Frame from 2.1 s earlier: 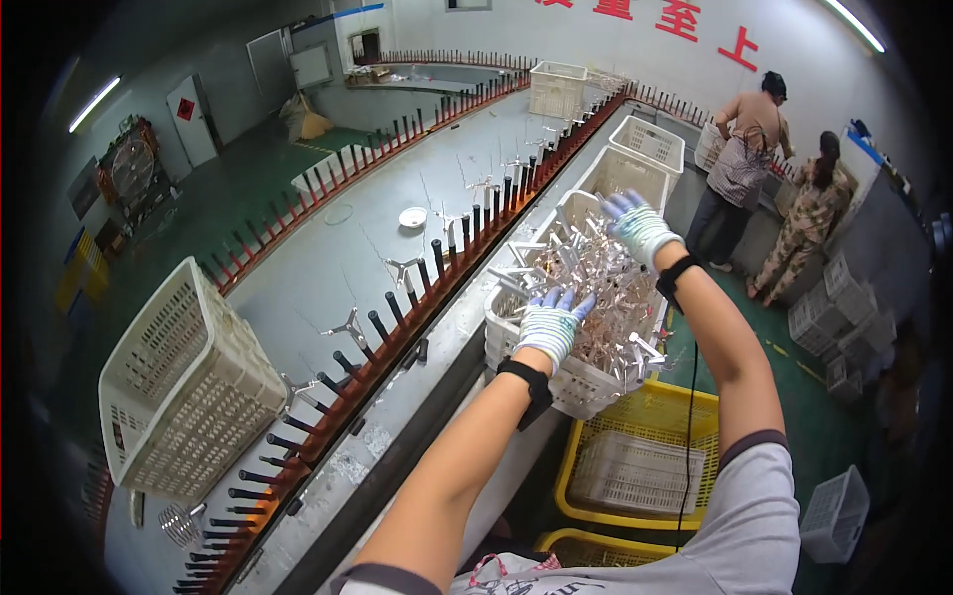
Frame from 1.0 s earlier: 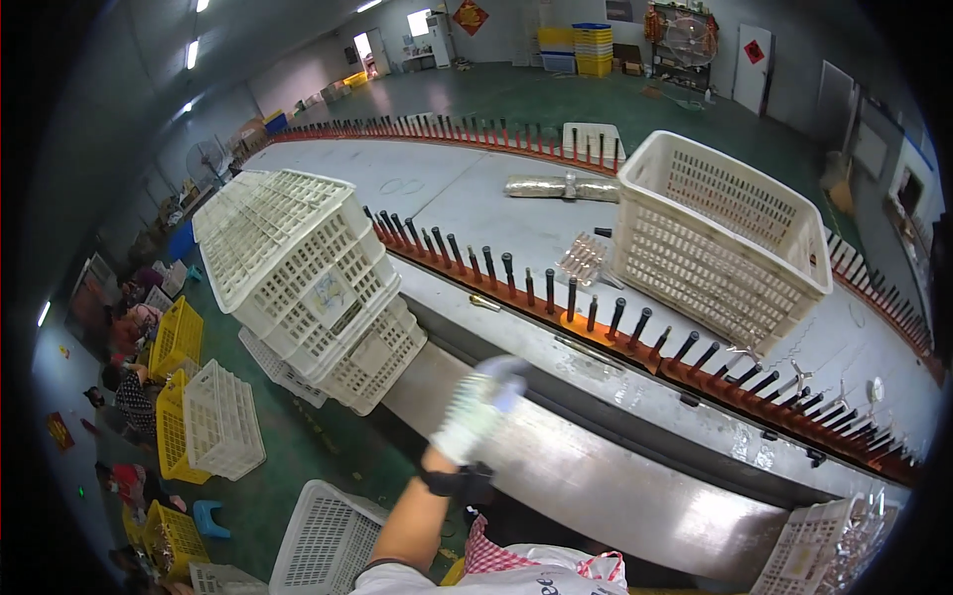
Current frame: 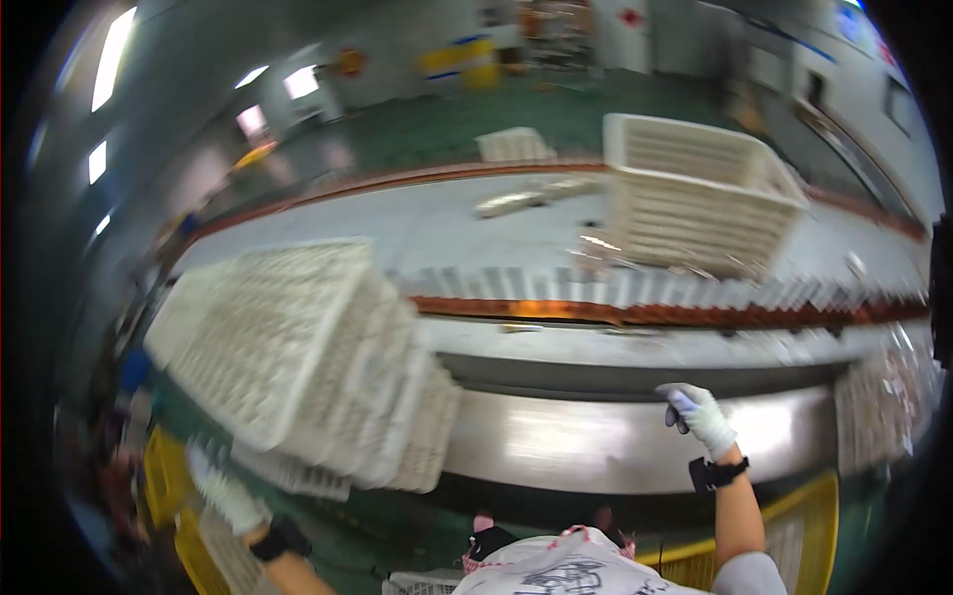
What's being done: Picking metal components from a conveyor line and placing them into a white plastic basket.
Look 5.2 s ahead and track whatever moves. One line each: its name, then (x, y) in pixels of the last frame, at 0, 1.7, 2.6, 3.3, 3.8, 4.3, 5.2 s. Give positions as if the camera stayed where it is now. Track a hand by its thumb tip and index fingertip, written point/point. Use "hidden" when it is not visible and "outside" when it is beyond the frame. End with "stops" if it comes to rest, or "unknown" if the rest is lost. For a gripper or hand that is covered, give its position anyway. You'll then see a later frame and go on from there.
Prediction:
white plastic basket: (290, 350) (867, 492) (749, 474) (761, 435) (772, 430) stops
bunch of three-pronged metal components: hidden hidden (447, 265) (486, 298) (454, 278) (400, 275) (776, 373)
three-pronged metal component: hidden hidden hidden hidden (623, 271) (615, 289) (775, 433)
left hand: (199, 454)/(196, 437) (563, 387)/(596, 377) (454, 266)/(454, 261) (490, 292)/(488, 288) (464, 279)/(457, 276) (420, 277)/(416, 265) (766, 405)/(775, 379)

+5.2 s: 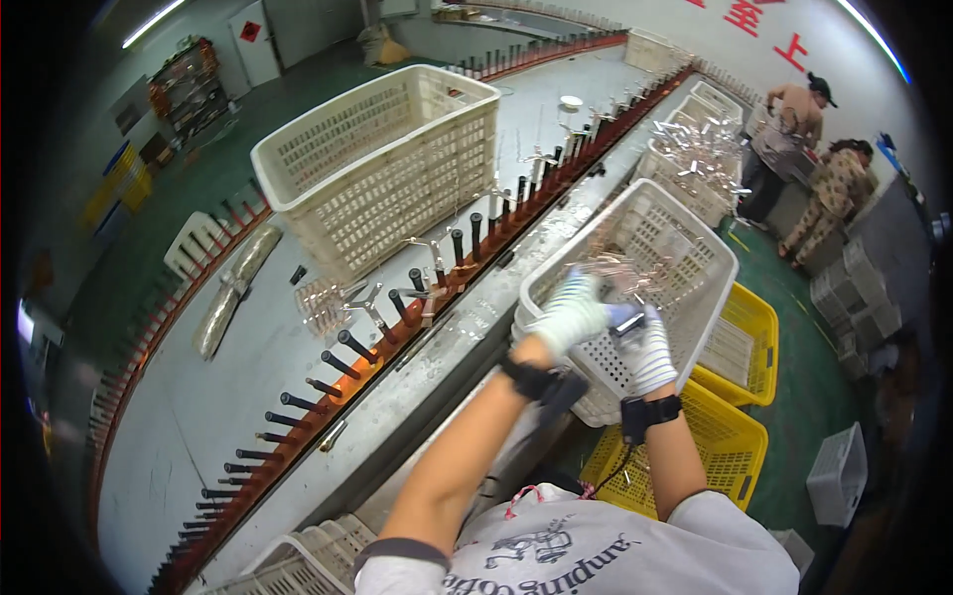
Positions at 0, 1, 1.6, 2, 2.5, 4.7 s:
bunch of three-pronged metal components: hidden (327, 383) (265, 385) (330, 372) (590, 262) hidden
three-pronged metal component: hidden hidden (393, 353) (428, 434) (657, 338) hidden
left hand: (627, 311)/(611, 278) (340, 374)/(327, 362) (282, 392)/(264, 380) (352, 380)/(345, 367) (593, 301)/(577, 249) (429, 277)/(406, 264)
right hand: (649, 301)/(635, 305) (418, 348)/(417, 339) (382, 373)/(392, 351) (427, 420)/(425, 416) (676, 326)/(665, 328) (671, 364)/(680, 353)

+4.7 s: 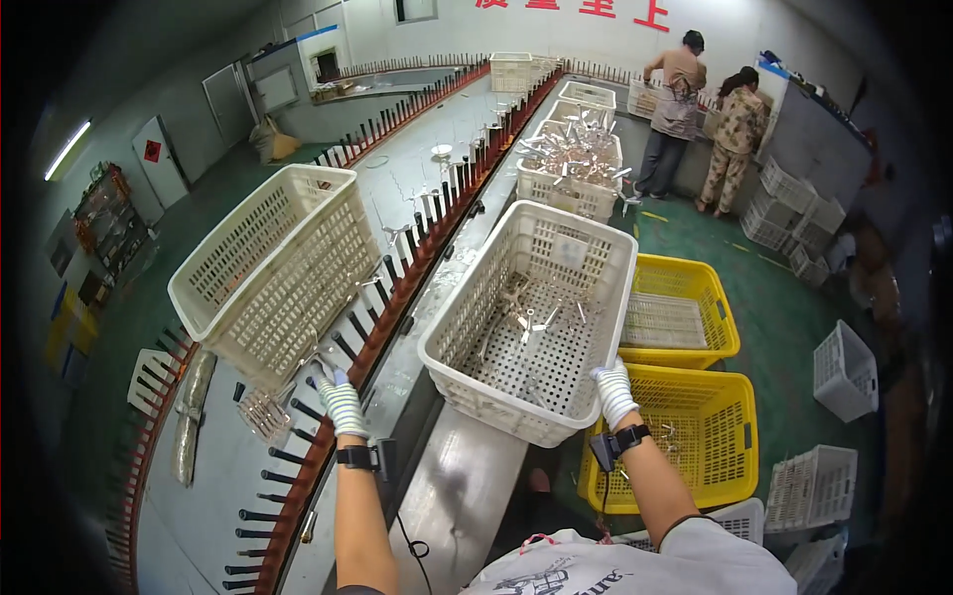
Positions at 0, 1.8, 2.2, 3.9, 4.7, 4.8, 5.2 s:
white plastic basket: (533, 320) (547, 271) (548, 265) (574, 220) (557, 232) stops
bunch of three-pronged metal components: (320, 358) (342, 323) (471, 248) hidden hidden hidden hidden
bunch of three-pronged metal components: hidden hidden hidden hidden (325, 415) (324, 420) (278, 440)
bunch of three-pronged metal components: hidden hidden hidden hidden (306, 306) (306, 306) (330, 265)
left hand: (337, 368)/(315, 361) (327, 335)/(326, 325) (489, 277)/(471, 268) (509, 260)/(503, 250) (327, 400)/(311, 397) (323, 402)/(308, 397) (288, 434)/(266, 430)
right hand: (595, 368)/(603, 353) (601, 320)/(625, 297) (604, 323)/(626, 298) (619, 267)/(623, 258) (533, 289)/(529, 272) (477, 315)/(468, 303) (324, 337)/(318, 324)

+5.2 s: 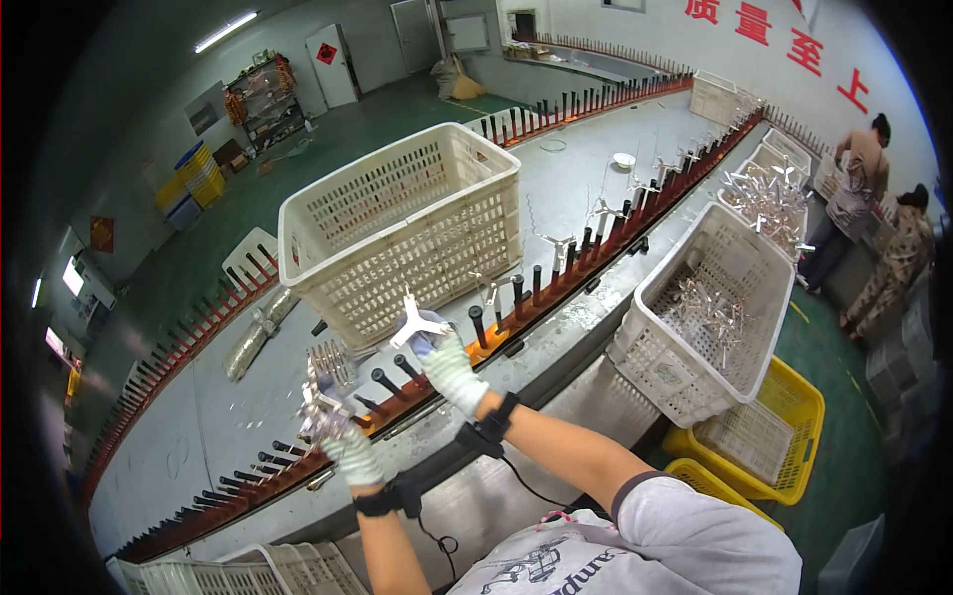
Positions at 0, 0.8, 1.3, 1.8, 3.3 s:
bunch of three-pronged metal components: (319, 409) (327, 519) (422, 386) (679, 275) hidden
bunch of three-pronged metal components: (415, 323) (527, 297) (492, 312) (708, 272) hidden
left hand: (331, 409)/(311, 395) (327, 499)/(331, 494) (430, 401)/(420, 383) (703, 310)/(678, 294) (452, 329)/(450, 322)
right hand: (408, 334)/(407, 317) (501, 301)/(504, 284) (445, 325)/(448, 304) (711, 288)/(702, 290) (602, 422)/(601, 418)

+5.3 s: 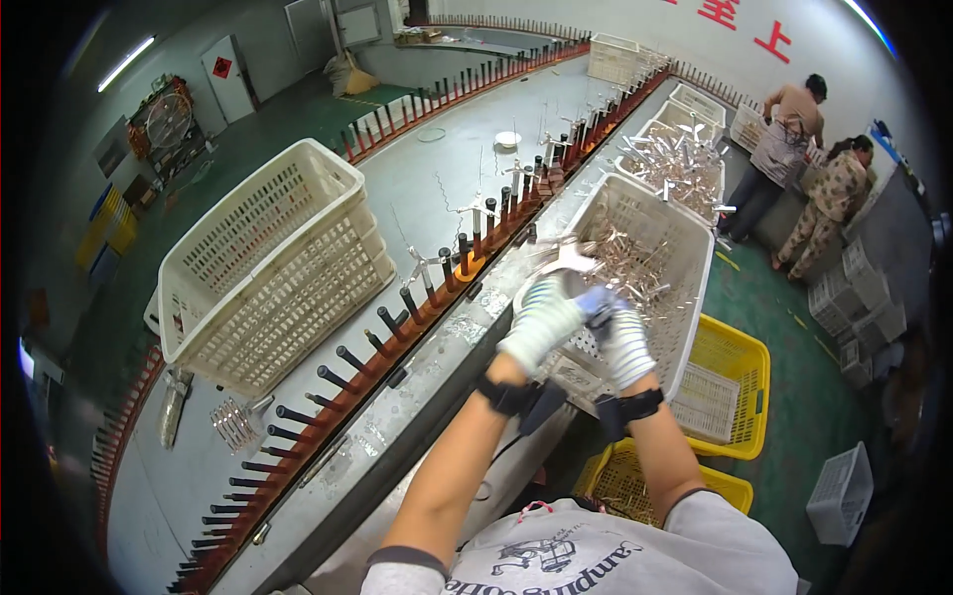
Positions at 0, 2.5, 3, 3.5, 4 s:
bunch of three-pronged metal components: hidden hidden (404, 268) (423, 259) (446, 250)
left hand: (571, 301)/(540, 293) (444, 269)/(456, 248) (437, 288)/(397, 284) (429, 270)/(425, 272) (459, 261)/(454, 248)
right hand: (584, 295)/(575, 298) (605, 367)/(604, 366) stops

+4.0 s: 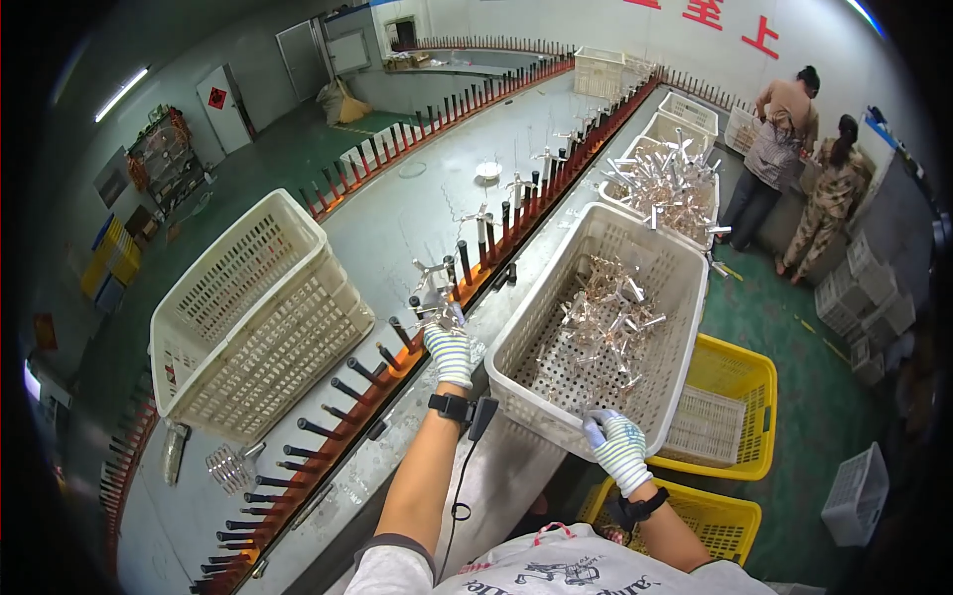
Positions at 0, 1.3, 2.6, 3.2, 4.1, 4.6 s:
white plastic basket: (599, 327) (612, 326) (611, 330) (615, 341) (619, 314) (620, 310)
bunch of three-pronged metal components: hidden hidden hidden hidden (369, 317) (385, 297)
left hand: (448, 306)/(443, 293) (559, 347)/(542, 298) (516, 308)/(507, 291) (521, 402)/(527, 372) (382, 308)/(373, 306) (392, 295)/(382, 285)
right hand: (590, 422)/(593, 418) (591, 426)/(594, 422) (581, 432)/(591, 426) (584, 434)/(594, 425) (628, 407)/(632, 394) (625, 412)/(630, 400)

